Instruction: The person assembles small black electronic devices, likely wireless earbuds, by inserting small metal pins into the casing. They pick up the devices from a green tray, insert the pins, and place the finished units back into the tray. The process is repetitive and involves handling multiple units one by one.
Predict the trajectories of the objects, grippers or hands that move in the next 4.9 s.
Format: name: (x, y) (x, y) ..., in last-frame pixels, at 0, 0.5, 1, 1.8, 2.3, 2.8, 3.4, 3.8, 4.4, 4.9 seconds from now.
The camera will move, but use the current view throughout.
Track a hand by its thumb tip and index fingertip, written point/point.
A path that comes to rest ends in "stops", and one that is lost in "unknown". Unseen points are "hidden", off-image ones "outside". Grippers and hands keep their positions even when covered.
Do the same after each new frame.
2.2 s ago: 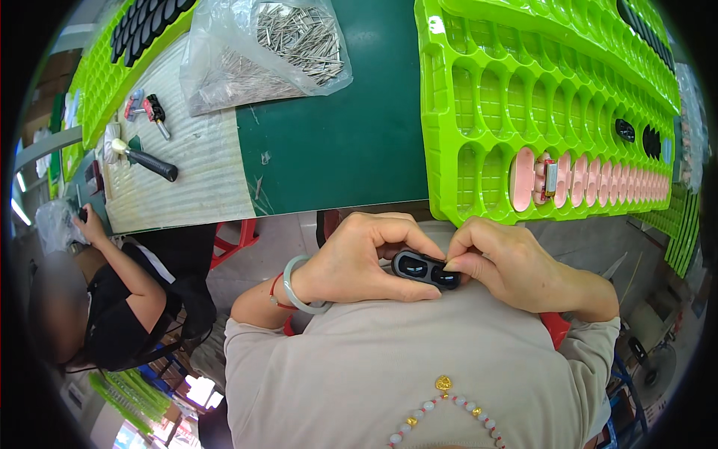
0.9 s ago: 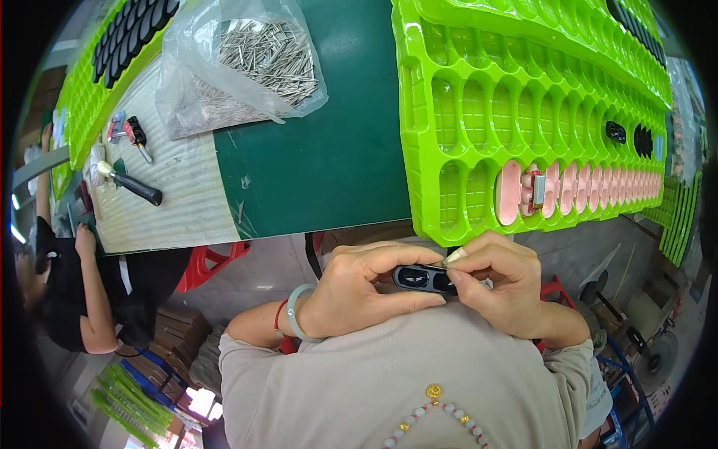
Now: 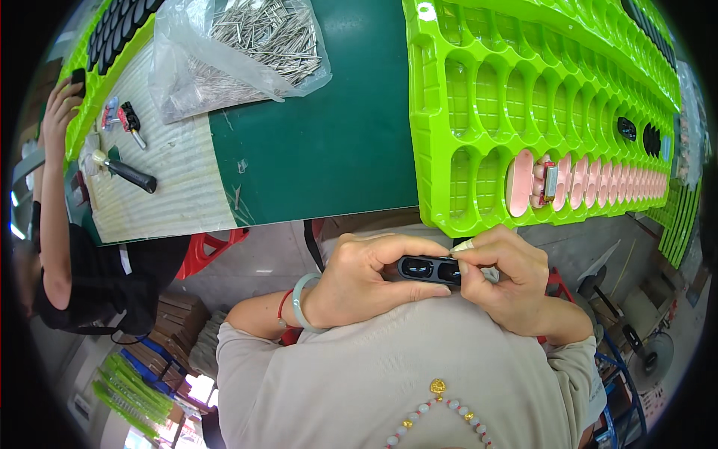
black earbud case insert: (431, 269) (434, 272) (436, 266) (617, 156) (601, 161) (506, 189) (483, 185) (472, 173) (463, 178) (460, 120)
black earbud case shell: hidden hidden hidden outside outside (405, 175) (436, 180) (445, 176) (457, 163) (415, 138)
left hand: (438, 288)/(439, 251) (439, 291)/(444, 251) (442, 292)/(447, 248) outside outside (367, 161)/(437, 123) (452, 198)/(449, 150) (467, 202)/(458, 147) (473, 191)/(468, 149) (406, 132)/(435, 104)
right hand: (463, 264)/(466, 253) (465, 266)/(469, 254) (466, 267)/(468, 247) (634, 174)/(624, 137) (619, 181)/(599, 130) (535, 208)/(490, 149) (500, 207)/(483, 158) (480, 202)/(475, 161) (486, 197)/(484, 163) (508, 139)/(492, 84)

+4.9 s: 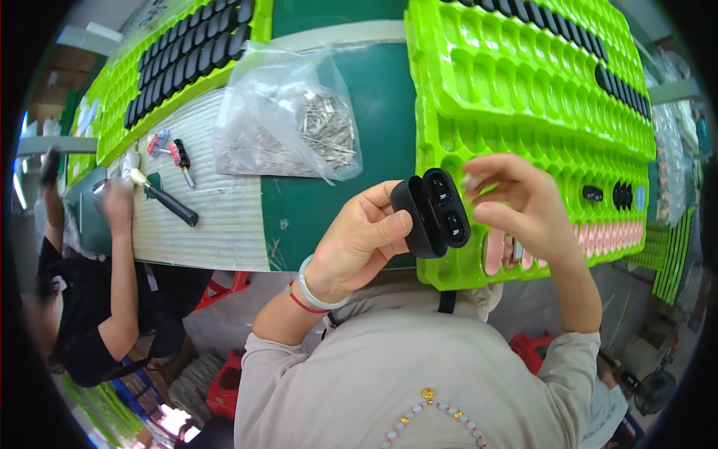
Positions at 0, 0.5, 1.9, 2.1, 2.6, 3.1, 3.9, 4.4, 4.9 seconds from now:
black earbud case insert: (447, 208) (419, 81) outside outside outside outside hidden hidden hidden
black earbud case shell: (417, 219) (393, 99) outside outside outside outside hidden hidden hidden
black earbud case insert: (592, 194) (592, 194) (592, 194) (592, 194) (592, 194) (596, 203) (409, 242) (409, 238) (426, 240)
small metal pin: hidden hidden (351, 132) (419, 202) (563, 260) (525, 257) (436, 248) (431, 245) (442, 247)
left hand: (413, 216)/(432, 196) (372, 143)/(365, 108) (335, 144)/(338, 147) (397, 202)/(395, 200) (567, 248)/(578, 227) (582, 206)/(592, 191) (381, 226)/(411, 215) (402, 242)/(413, 210) (422, 242)/(430, 211)
right hand: (476, 219)/(469, 182) (446, 125)/(443, 109) (355, 55)/(351, 49) (445, 210)/(442, 197) (566, 273)/(563, 266) (600, 274)/(602, 271) (448, 259)/(453, 256) (441, 255)/(446, 251) (453, 258)/(456, 255)

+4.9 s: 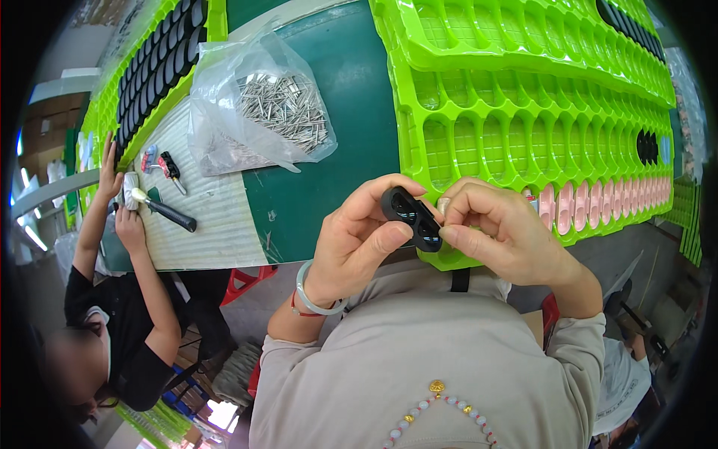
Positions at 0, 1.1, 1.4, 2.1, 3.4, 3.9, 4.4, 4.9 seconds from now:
black earbud case insert: (412, 219) (412, 262) (415, 279) (428, 285) (419, 275) (422, 281) (422, 280) (414, 272)
small metal pin: (436, 223) (430, 263) (433, 276) (445, 283) (434, 273) (439, 278) (438, 276) hidden
left hand: (405, 223)/(416, 183) (399, 250)/(424, 242) (404, 273)/(427, 258) (416, 285)/(434, 271) (425, 281)/(433, 249) (431, 289)/(434, 261) (431, 288)/(434, 260) (425, 282)/(428, 251)
right hand: (450, 235)/(454, 231) (443, 279)/(438, 263) (444, 287)/(440, 272) (451, 291)/(449, 282) (454, 289)/(444, 271) (454, 299)/(446, 283) (453, 299)/(446, 283) (445, 299)/(437, 284)

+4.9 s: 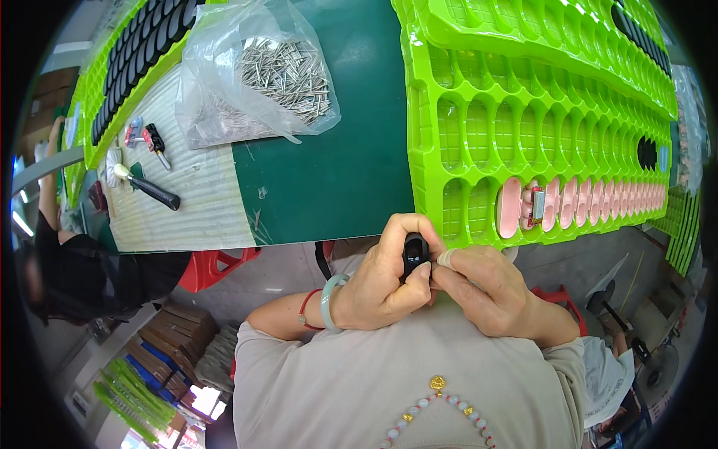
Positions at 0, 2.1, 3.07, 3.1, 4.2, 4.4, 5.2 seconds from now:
black earbud case insert: (416, 259) (628, 205) (616, 194) (612, 189) (568, 199) (527, 193) (514, 181)
black earbud case shell: hidden hidden hidden hidden (574, 181) (529, 195) (499, 181)
left hand: (427, 270)/(431, 237) (618, 193)/(640, 176) (611, 193)/(626, 163) (621, 176)/(629, 144) (537, 160)/(534, 130) (504, 183)/(504, 141) (507, 197)/(497, 154)
right hand: (446, 289)/(440, 273) (627, 216)/(631, 176) (617, 202)/(616, 170) (620, 200)/(619, 169) (578, 208)/(564, 168) (540, 204)/(524, 165) (519, 194)/(503, 162)

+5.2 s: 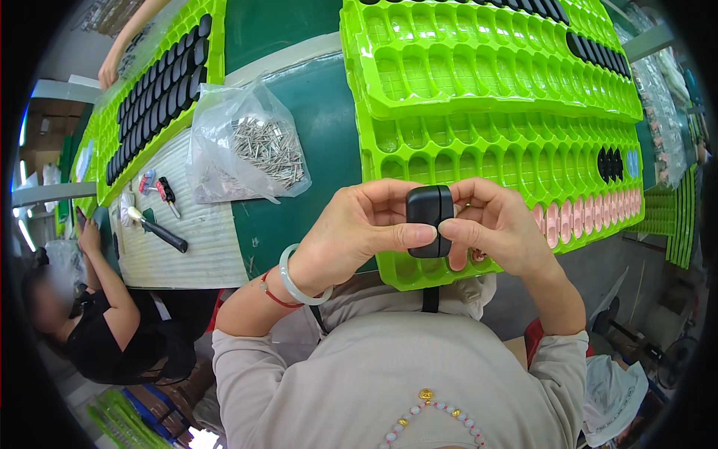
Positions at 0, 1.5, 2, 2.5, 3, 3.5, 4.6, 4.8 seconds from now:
black earbud case insert: (445, 219) outside outside hidden hidden hidden hidden hidden
black earbud case shell: (423, 220) outside outside hidden hidden hidden hidden hidden
black earbud case insert: (604, 165) (604, 165) (604, 165) (604, 165) (604, 165) (610, 168) (377, 305) (376, 306)
small metal pin: hidden hidden (242, 150) (502, 207) (591, 223) (596, 241) (398, 304) (398, 304)
left hand: (433, 232)/(432, 199) (288, 161)/(282, 157) (265, 158)/(266, 155) (486, 197)/(488, 191) (599, 212)/(606, 200) (611, 162)/(616, 160) (374, 329)/(390, 299) (373, 328)/(389, 299)
right hand: (447, 228)/(440, 204) outside outside (519, 225)/(514, 212) (593, 233)/(590, 230) (604, 239)/(598, 238) (415, 306)/(414, 307) (413, 306)/(414, 307)

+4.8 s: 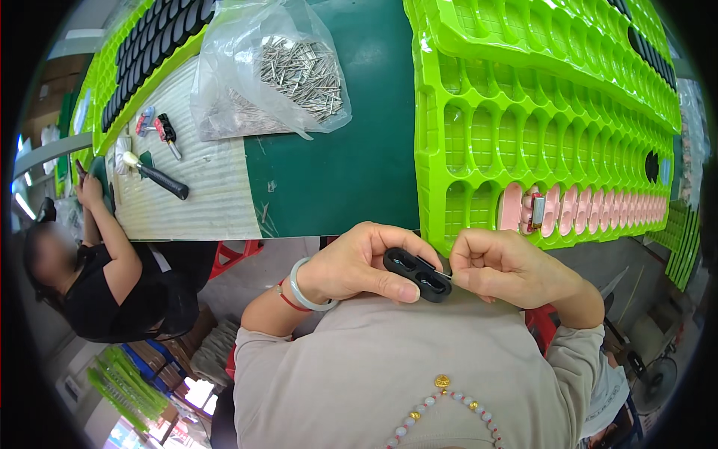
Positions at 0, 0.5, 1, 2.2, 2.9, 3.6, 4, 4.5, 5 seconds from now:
black earbud case insert: (417, 275) (420, 275) (419, 277) (428, 304) (432, 317) (440, 312) (500, 248) (631, 201) (639, 207)
small metal pin: (443, 275) (448, 273) (445, 273) (443, 296) hidden hidden hidden hidden hidden
left hand: (416, 304)/(432, 267) (421, 306)/(436, 268) (416, 306)/(436, 266) (421, 328)/(437, 294) (424, 340)/(437, 310) (434, 337)/(447, 302) (502, 278)/(506, 230) (639, 150)/(637, 99) (623, 37)/(633, 39)
right hand: (461, 280)/(459, 279) (465, 279)/(463, 278) (459, 277)/(461, 277) (465, 310)/(454, 297) (458, 316)/(453, 304) (464, 313)/(462, 296) (516, 293)/(523, 218) (646, 216)/(636, 187) (649, 223)/(647, 191)

